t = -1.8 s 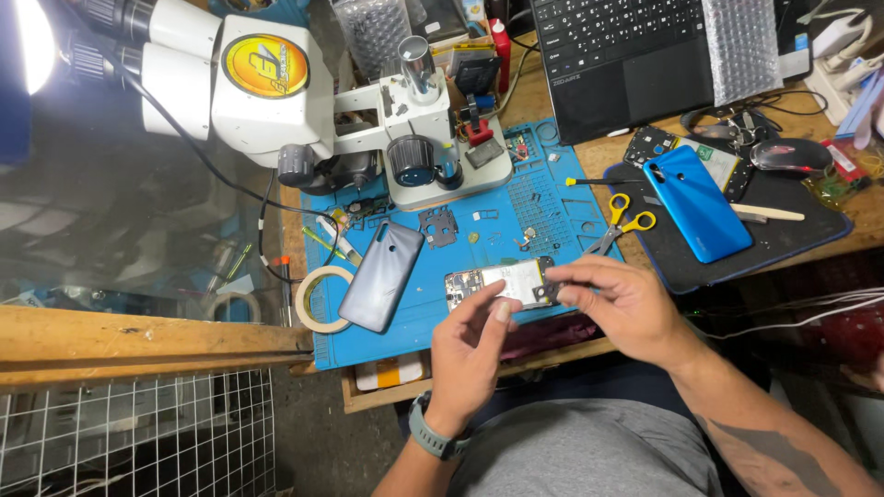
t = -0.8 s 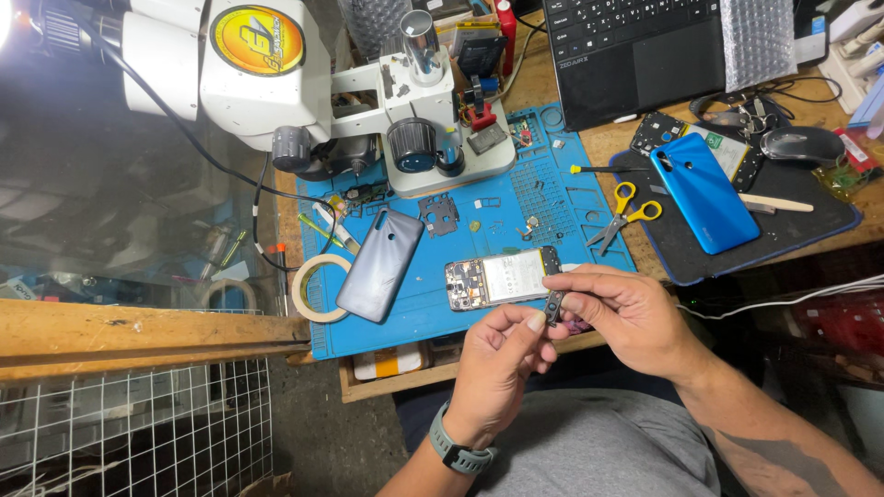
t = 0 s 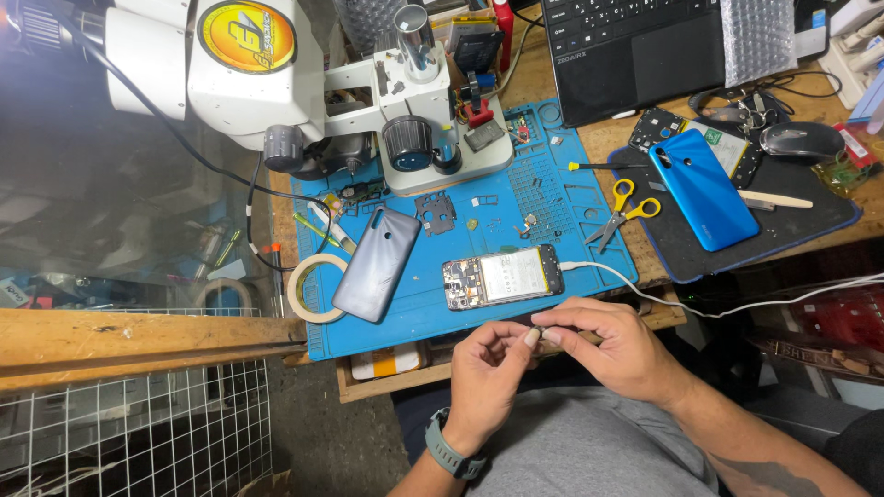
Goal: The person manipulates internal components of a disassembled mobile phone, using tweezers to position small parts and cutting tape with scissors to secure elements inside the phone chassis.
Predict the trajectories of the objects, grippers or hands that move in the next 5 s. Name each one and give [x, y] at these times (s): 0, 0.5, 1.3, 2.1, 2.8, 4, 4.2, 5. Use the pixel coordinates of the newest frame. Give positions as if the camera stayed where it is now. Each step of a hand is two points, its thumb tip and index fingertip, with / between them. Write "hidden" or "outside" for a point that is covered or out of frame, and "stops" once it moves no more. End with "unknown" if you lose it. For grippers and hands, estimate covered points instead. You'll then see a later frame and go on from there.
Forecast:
small black phone speaker module: [566, 334] [566, 337] [530, 319] [536, 323] stops
right hand: [553, 336]/[536, 318] [557, 339]/[542, 323] [552, 233]/[561, 233] [550, 318]/[547, 323] [549, 316]/[545, 322] [549, 315]/[537, 308] [549, 316]/[540, 314] [554, 328]/[544, 313]

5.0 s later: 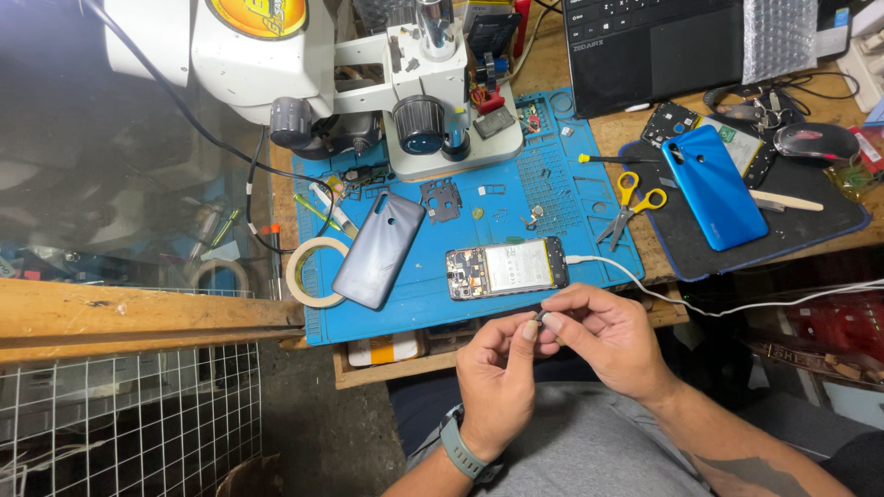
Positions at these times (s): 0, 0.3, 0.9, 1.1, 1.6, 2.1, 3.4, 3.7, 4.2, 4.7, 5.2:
gray phone back cover: [378, 250] [378, 250] [378, 250] [378, 250] [378, 250] [378, 250] [380, 245] [378, 251] [379, 255] [365, 250] [474, 274]
opened phone with exposed battery: [506, 268] [506, 268] [506, 268] [506, 268] [506, 268] [506, 268] [506, 268] [501, 268] [505, 264] [515, 257] [748, 126]
white charging cable: [639, 283] [639, 283] [639, 283] [639, 283] [639, 283] [639, 283] [639, 283] [639, 283] [639, 283] [751, 291] [797, 261]
small black phone speaker module: [540, 318] [542, 318] [544, 323] [543, 321] [541, 319] [541, 320] [595, 173] stops
left hand: [531, 325]/[541, 318] [538, 328]/[544, 319] [541, 331]/[547, 322] [541, 331]/[544, 320] [537, 325]/[540, 316] [534, 326]/[539, 317] [401, 275]/[346, 233] [392, 281]/[342, 233] [390, 285]/[339, 238] [360, 274]/[366, 257] [446, 290]/[448, 264]
right hand: [558, 322]/[548, 306] [556, 320]/[552, 308] [559, 323]/[548, 311] [556, 319]/[544, 314] [556, 318]/[544, 310] [557, 319]/[545, 310] [554, 275]/[555, 217] [534, 301]/[520, 232] [535, 297]/[520, 230] [535, 287]/[525, 226] [730, 171]/[762, 145]

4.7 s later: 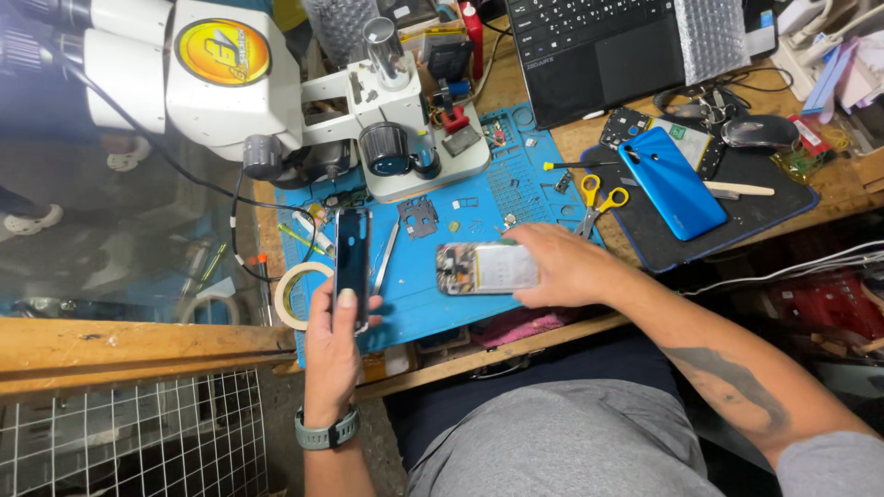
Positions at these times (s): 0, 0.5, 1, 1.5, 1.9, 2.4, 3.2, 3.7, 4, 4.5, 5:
gray phone back cover: [352, 271] [459, 286] [476, 274] [485, 283] stops
opened phone with exposed battery: [497, 268] [708, 130] [703, 134] [697, 138] stops
white charging cable: [718, 284] [768, 254] [756, 252] [750, 269] [745, 274] [758, 242] stops
metal tweezers: [387, 253] [387, 253] [387, 253] [387, 253] [387, 253] [387, 229] [464, 264] [503, 206] [491, 206] [486, 207] [483, 207]
left hand: [349, 294]/[354, 277] [432, 304]/[433, 279] [472, 300]/[454, 252] [490, 316]/[465, 254] [487, 306]/[461, 257] [390, 244]/[385, 249] [498, 276]/[489, 264] [492, 314]/[453, 247] stops
right hand: [519, 295]/[506, 237] [696, 172]/[725, 146] [693, 165]/[746, 130] [688, 168]/[738, 132] [674, 167]/[738, 125] [611, 220]/[648, 168] [514, 284]/[496, 249] [540, 217]/[527, 196] [530, 223]/[527, 210] stops

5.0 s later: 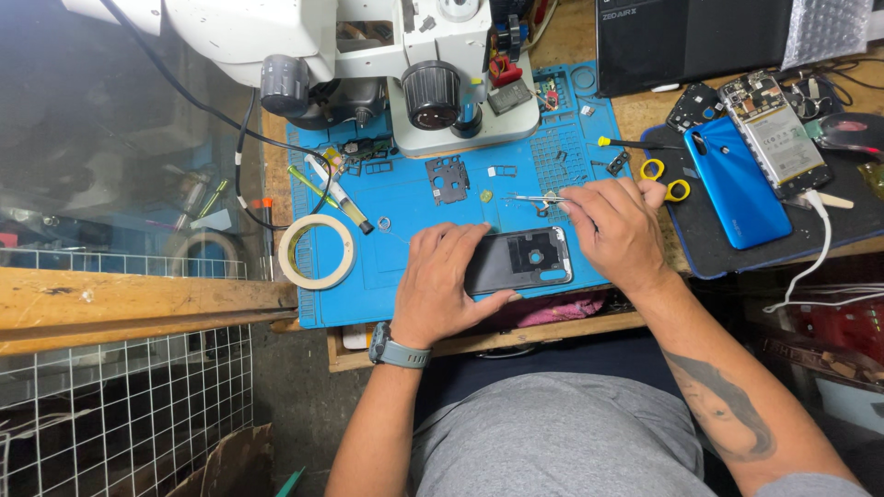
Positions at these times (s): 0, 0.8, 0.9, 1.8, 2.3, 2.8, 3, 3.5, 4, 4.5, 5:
metal tweezers: [552, 199] [555, 206] [557, 207] [569, 195] [568, 194] [563, 195] [562, 195] [538, 231] [528, 243] stops
left hand: [511, 295]/[485, 226] [512, 294]/[486, 226] [511, 294]/[486, 227] [512, 293]/[485, 224] [513, 293]/[484, 224] [512, 293]/[485, 224] [512, 293]/[485, 226] [488, 257]/[472, 233] [483, 255]/[475, 244] stops
right hand: [563, 209]/[565, 196] [569, 213]/[570, 202] [572, 213]/[570, 206] [575, 205]/[579, 193] [574, 203]/[580, 191] [569, 205]/[573, 192] [568, 206]/[571, 192] [564, 232]/[553, 226] [562, 244]/[548, 235] [550, 240]/[552, 233] [547, 244]/[547, 234]

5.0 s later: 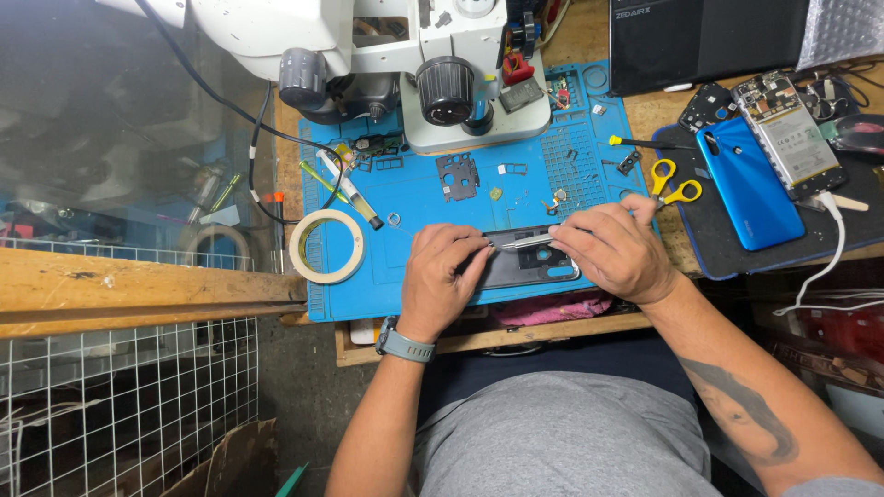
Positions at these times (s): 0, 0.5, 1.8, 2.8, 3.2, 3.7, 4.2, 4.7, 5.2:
metal tweezers: [539, 239] [537, 240] [585, 234] [586, 237] [586, 237] [595, 225] [581, 203] stops
left hand: [489, 253]/[483, 244] [490, 254]/[484, 245] [538, 289]/[522, 236] [539, 289]/[530, 232] [540, 289]/[529, 233] [539, 289]/[529, 233] [539, 289]/[520, 231] [540, 289]/[514, 229] [538, 287]/[512, 227]
right hand: [556, 243]/[556, 233] [553, 244]/[553, 232] [594, 246]/[599, 230] [595, 245]/[603, 234] [594, 245]/[602, 234] [604, 232]/[612, 223] [590, 208]/[596, 197] [592, 210]/[590, 196] [590, 211]/[588, 197]

